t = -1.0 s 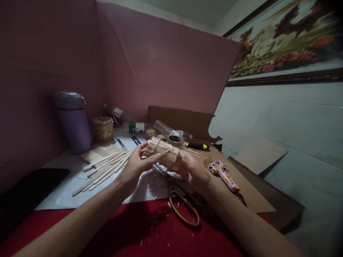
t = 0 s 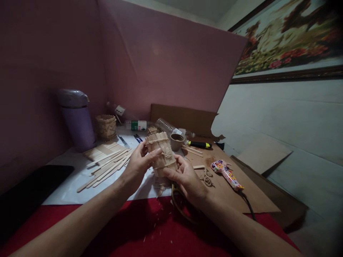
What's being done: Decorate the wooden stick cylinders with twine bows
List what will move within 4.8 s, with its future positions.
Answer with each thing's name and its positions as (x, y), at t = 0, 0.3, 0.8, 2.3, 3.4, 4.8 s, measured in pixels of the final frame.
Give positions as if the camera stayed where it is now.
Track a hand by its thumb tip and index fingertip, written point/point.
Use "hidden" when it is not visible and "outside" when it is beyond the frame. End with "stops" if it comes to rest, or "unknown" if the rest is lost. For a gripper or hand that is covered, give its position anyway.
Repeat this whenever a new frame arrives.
wooden stick cylinder with twine bands: (161, 153) (160, 153) (161, 153) (144, 143) (145, 147) (147, 142)
left hand: (162, 149)/(159, 140) (164, 152)/(158, 139) (164, 152)/(158, 139) (153, 157)/(133, 132) (139, 136)/(146, 134) (148, 140)/(143, 140)
right hand: (164, 170)/(166, 156) (162, 172)/(165, 156) (162, 172)/(166, 155) (168, 165)/(167, 169) (168, 169)/(167, 173) (166, 171)/(167, 176)

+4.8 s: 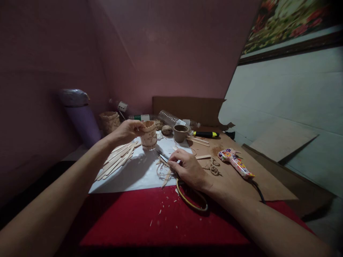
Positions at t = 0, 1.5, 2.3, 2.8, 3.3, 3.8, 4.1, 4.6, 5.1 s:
left hand: (149, 132)/(144, 133) (147, 127)/(152, 127) (149, 128)/(153, 128) (144, 123)/(143, 114) (157, 133)/(136, 114) (150, 123)/(145, 122) (147, 125)/(146, 128) stops

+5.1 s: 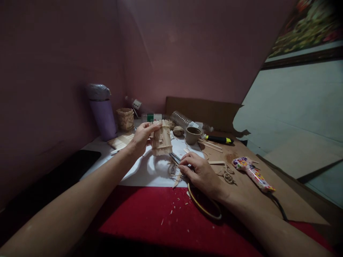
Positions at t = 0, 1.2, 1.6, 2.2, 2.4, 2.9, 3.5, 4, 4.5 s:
wooden stick cylinder with twine bands: (161, 138) (163, 138) (163, 139) (189, 142) (189, 140) (193, 138) (193, 137) (190, 140) (184, 145)
left hand: (162, 124)/(159, 126) (167, 134)/(159, 119) (169, 136)/(159, 119) unknown
right hand: (181, 165)/(181, 170) (187, 167)/(185, 164) (185, 165)/(185, 162) (186, 155)/(189, 138) (197, 146)/(183, 138) (207, 141)/(184, 141) (207, 140)/(184, 141) (203, 146)/(186, 141) (180, 161)/(188, 142)

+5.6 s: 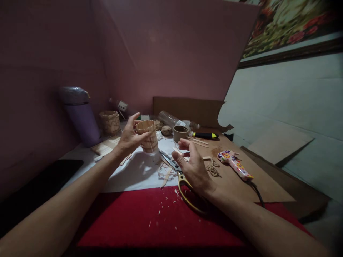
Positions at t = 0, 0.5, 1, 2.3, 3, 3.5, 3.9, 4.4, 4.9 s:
piece of twine: (213, 168) (213, 168) (213, 168) (186, 147) (188, 114) (171, 109) (167, 133) (159, 134) (160, 143)
left hand: (152, 133)/(142, 114) (145, 125)/(139, 117) (144, 124)/(146, 132) (182, 154)/(184, 147) (173, 142)/(170, 147) (137, 112)/(134, 115) (140, 115)/(140, 118) (157, 139)/(153, 146) (157, 146)/(152, 152)
right hand: (173, 151)/(179, 141) (203, 125)/(205, 130) (204, 140)/(209, 147) (188, 139)/(183, 139) (208, 92)/(202, 90) (214, 117)/(209, 116) (202, 142)/(195, 143) (164, 136)/(169, 146) (170, 153)/(170, 145)

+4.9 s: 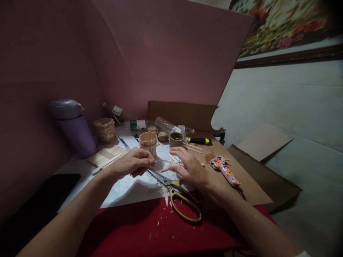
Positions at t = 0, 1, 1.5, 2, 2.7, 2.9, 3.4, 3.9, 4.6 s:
wooden stick cylinder with twine bands: (148, 144) (152, 150) (156, 150) (158, 151) (161, 152) (161, 153) (161, 153) (161, 152) (161, 156)
left hand: (157, 162)/(151, 167) (150, 144)/(149, 143) (156, 147)/(152, 131) (163, 150)/(155, 135) (159, 149)/(161, 144) (162, 153)/(162, 144) (165, 160)/(161, 145) (161, 147)/(167, 146) (155, 145)/(171, 150)
right hand: (168, 168)/(168, 159) (167, 158)/(165, 161) (165, 160)/(164, 165) (166, 157)/(165, 160) (170, 159)/(166, 159) (171, 161)/(166, 160) (171, 160)/(168, 163) (171, 155)/(170, 158) (172, 160)/(168, 159)

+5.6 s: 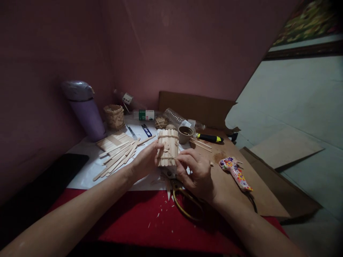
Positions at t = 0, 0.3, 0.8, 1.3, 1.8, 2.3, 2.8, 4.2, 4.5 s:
piece of twine: (174, 159) (174, 158) (173, 156) (174, 157) (174, 151) (175, 145) (174, 151) (172, 149) (170, 149)
left hand: (167, 145)/(172, 140) (165, 144)/(172, 139) (169, 148)/(174, 142) (173, 152)/(175, 142) (169, 150)/(174, 144) (166, 147)/(173, 142) (167, 149)/(173, 143) (167, 144)/(168, 138) (167, 145)/(165, 135)
right hand: (178, 163)/(176, 164) (180, 159)/(178, 165) (180, 158)/(179, 163) (179, 158)/(178, 163) (183, 151)/(182, 155) (188, 146)/(186, 150) (192, 152)/(182, 148) (179, 150)/(178, 155) (174, 151)/(175, 157)

